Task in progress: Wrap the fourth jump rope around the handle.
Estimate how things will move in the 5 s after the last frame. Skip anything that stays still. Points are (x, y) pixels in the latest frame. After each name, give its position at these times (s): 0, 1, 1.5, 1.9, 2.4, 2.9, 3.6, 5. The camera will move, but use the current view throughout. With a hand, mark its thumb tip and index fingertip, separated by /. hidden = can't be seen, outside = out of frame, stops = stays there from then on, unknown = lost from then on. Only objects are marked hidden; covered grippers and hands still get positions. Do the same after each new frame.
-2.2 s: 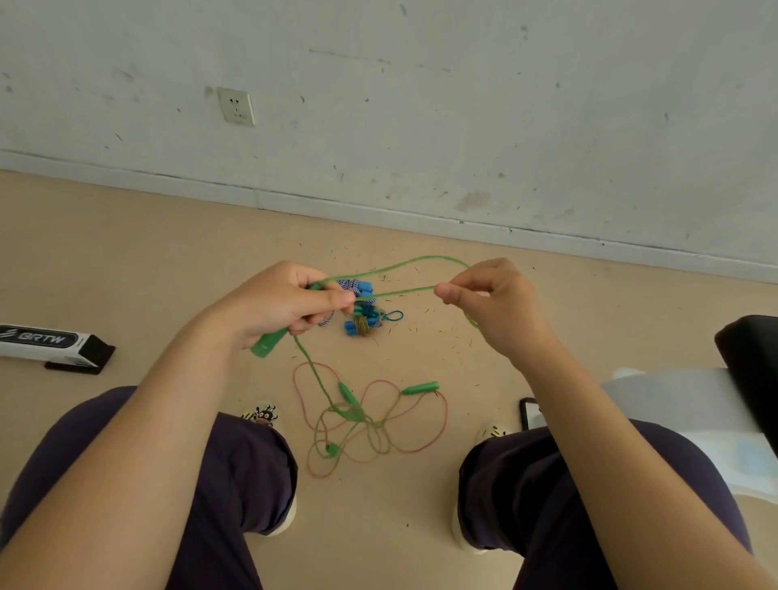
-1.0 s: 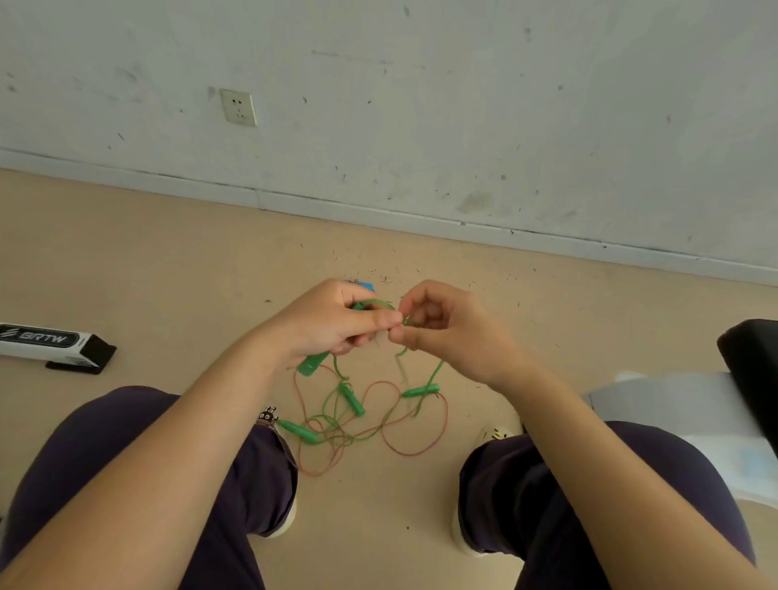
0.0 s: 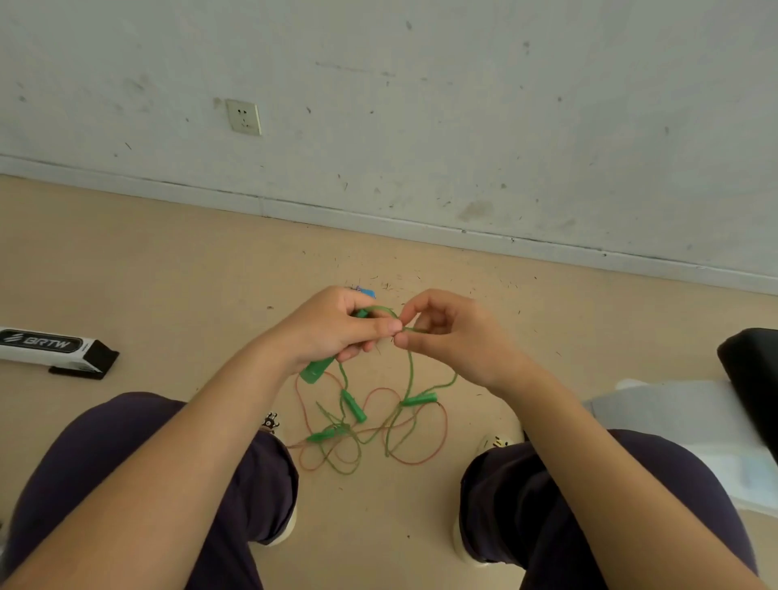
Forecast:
green jump rope: (362, 314) (365, 312) (345, 305) (323, 289) (326, 288) (352, 298) (363, 311) (369, 312)
left hand: (400, 326)/(393, 337) (396, 322)/(391, 336) (376, 315)/(372, 327) (358, 298)/(353, 307) (363, 298)/(360, 304) (385, 306)/(383, 314) (396, 324)/(388, 332) (396, 323)/(389, 336)
right hand: (396, 339)/(402, 327) (396, 340)/(403, 323) (401, 334)/(410, 318) (439, 293)/(451, 298) (446, 283)/(448, 280) (396, 327)/(411, 308) (390, 341)/(395, 314) (392, 336)/(400, 324)

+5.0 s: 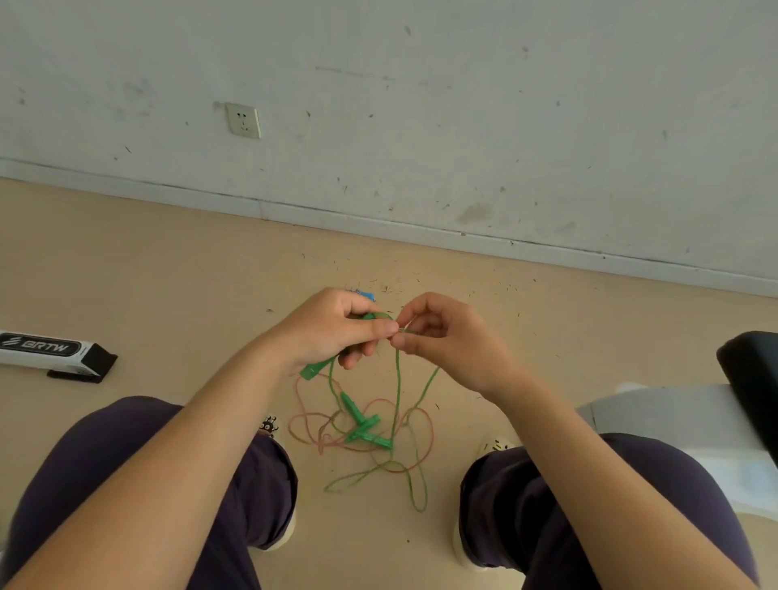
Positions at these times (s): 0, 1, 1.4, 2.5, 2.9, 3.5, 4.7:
green jump rope: (368, 316) (342, 302) (356, 308) (364, 316) (373, 336) (397, 328) (353, 264)
left hand: (396, 327)/(389, 340) (367, 310)/(364, 318) (382, 319)/(381, 325) (390, 331)/(393, 330) (405, 360)/(409, 346) (396, 347)/(393, 340) (361, 278)/(363, 289)
right hand: (392, 341)/(399, 329) (451, 300)/(459, 297) (431, 306)/(440, 307) (412, 327)/(418, 317) (404, 332)/(399, 313) (426, 317)/(423, 306) (427, 314)/(445, 289)

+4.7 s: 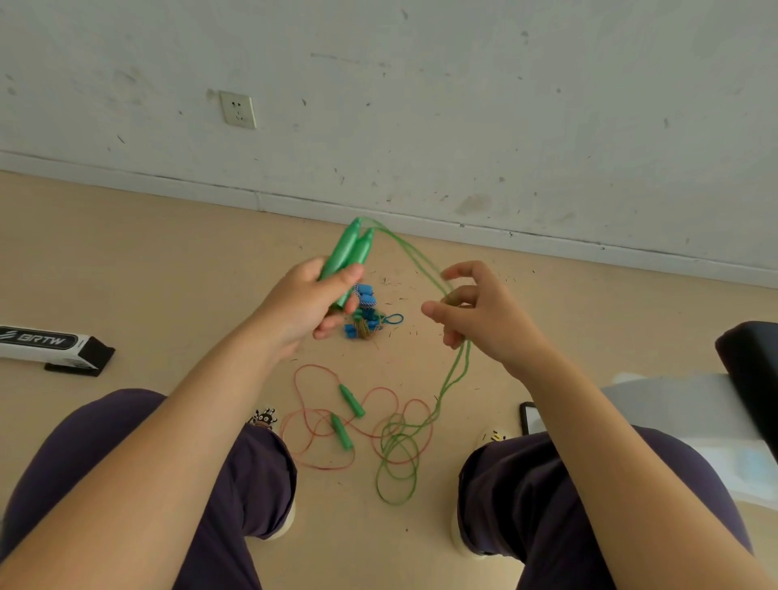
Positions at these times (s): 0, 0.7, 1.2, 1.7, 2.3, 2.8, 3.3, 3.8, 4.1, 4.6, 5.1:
green jump rope: (349, 254) (323, 238) (415, 366) (406, 314) (409, 310) (404, 271) (395, 294) (419, 350) (404, 332) (409, 327) (405, 281)
left hand: (357, 268)/(359, 279) (335, 247)/(343, 262) (423, 374)/(410, 378) (404, 325)/(407, 322) (400, 316)/(413, 327) (384, 285)/(399, 271) (386, 295)/(384, 300) (421, 348)/(419, 342) (420, 345)/(421, 334) (410, 331)/(408, 327) (393, 288)/(392, 286)
right hand: (424, 304)/(442, 279) (440, 293)/(443, 291) (394, 333)/(393, 330) (403, 332)/(400, 302) (408, 321)/(410, 296) (406, 306)/(397, 290) (412, 300)/(413, 314) (399, 320)/(403, 326) (395, 306)/(400, 316) (402, 301)/(405, 319) (416, 289)/(400, 294)

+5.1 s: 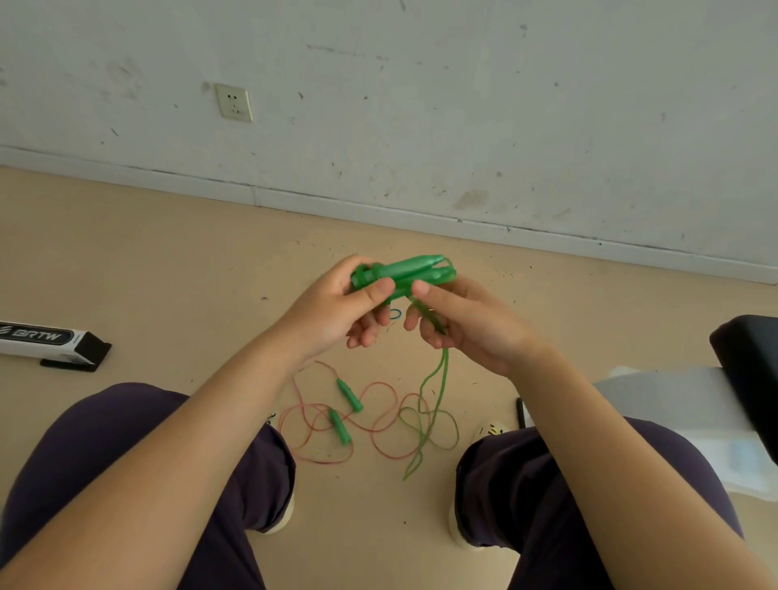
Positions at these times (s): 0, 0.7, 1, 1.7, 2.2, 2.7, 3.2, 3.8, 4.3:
green jump rope: (404, 275) (381, 270) (419, 330) (414, 335) (405, 287) (403, 278) (398, 309) (406, 330) (405, 323)
left hand: (392, 282)/(391, 280) (369, 269)/(362, 275) (414, 327)/(414, 327) (419, 345)/(409, 330) (401, 294)/(405, 276) (400, 284)/(400, 283) (398, 310)/(398, 310) (412, 338)/(420, 321) (405, 335)/(422, 282)
right hand: (415, 283)/(399, 288) (391, 310)/(393, 327) (427, 286)/(424, 294) (399, 304)/(414, 304) (416, 280)/(397, 296) (414, 269)/(400, 305) (412, 292)/(413, 303) (402, 298)/(405, 303) (400, 297)/(414, 313)

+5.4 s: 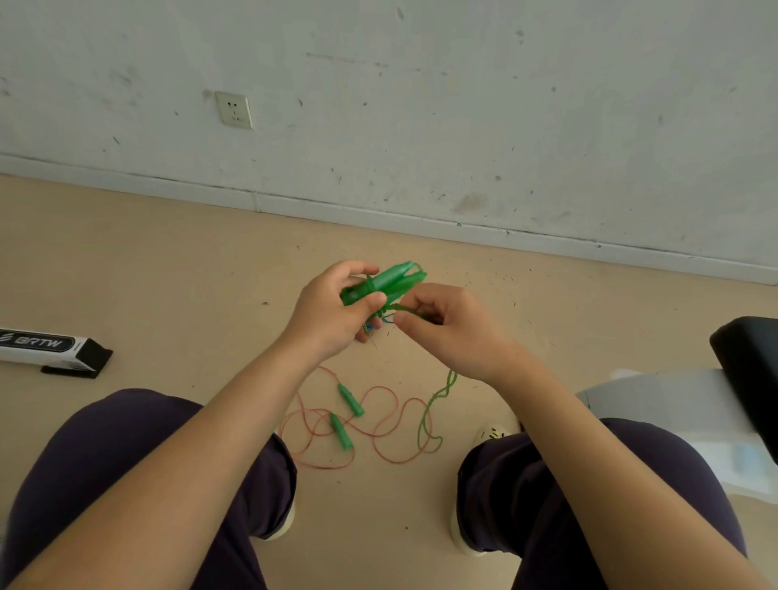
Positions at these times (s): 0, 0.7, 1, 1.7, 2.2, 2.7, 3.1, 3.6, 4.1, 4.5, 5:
green jump rope: (384, 285) (402, 324) (400, 299) (392, 283) (394, 333) (397, 330) (392, 297) (352, 258) (405, 332) (403, 327) (382, 276)
left hand: (377, 296)/(377, 272) (403, 336)/(402, 295) (399, 316)/(409, 277) (389, 298)/(389, 274) (393, 340)/(406, 314) (408, 338)/(407, 312) (403, 301)/(406, 279) (357, 270)/(346, 255) (407, 344)/(415, 318) (419, 331)/(415, 301) (390, 279)/(385, 266)
right hand: (395, 316)/(406, 331) (407, 300)/(419, 295) (407, 297)/(404, 293) (405, 290)/(406, 302) (408, 305)/(408, 316) (400, 307)/(411, 295) (408, 290)/(397, 296) (403, 303)/(405, 320) (410, 296)/(409, 307) (403, 297)/(423, 290) (396, 295)/(391, 300)

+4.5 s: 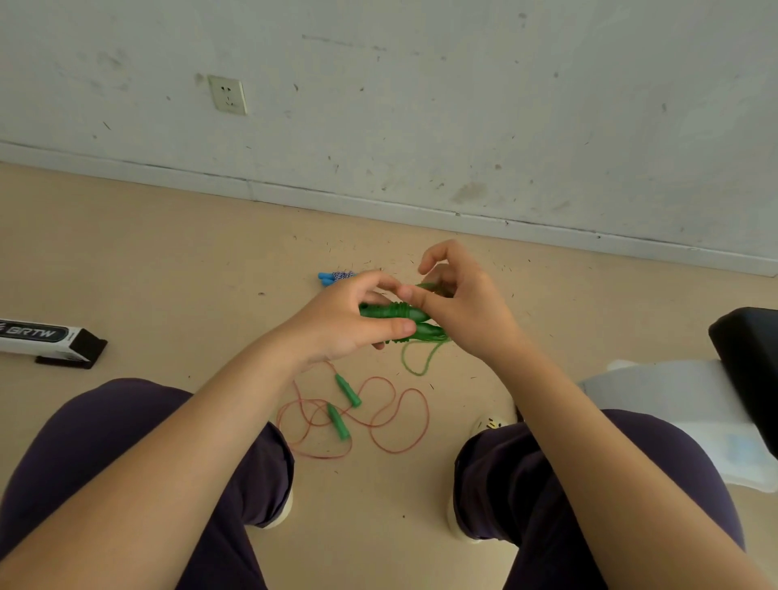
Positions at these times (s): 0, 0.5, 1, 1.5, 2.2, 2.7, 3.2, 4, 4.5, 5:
green jump rope: (400, 317) (379, 265) (354, 261) (399, 333) (384, 313) (375, 283) (341, 257) (380, 288) (369, 278) (383, 288)
left hand: (416, 322)/(412, 290) (387, 268)/(382, 254) (364, 258)/(350, 253) (410, 342)/(404, 325) (395, 291)/(387, 298) (388, 265)/(383, 259) (357, 253)/(333, 244) (396, 290)/(378, 272) (385, 276)/(383, 250) (399, 280)/(399, 258)
right hand: (401, 287)/(420, 280) (393, 284)/(388, 289) (394, 292)/(403, 318) (411, 304)/(407, 310) (421, 292)/(420, 294) (410, 300)/(391, 295) (405, 300)/(414, 299) (425, 268)/(430, 265) (416, 283)/(421, 266) (411, 277)/(426, 276)

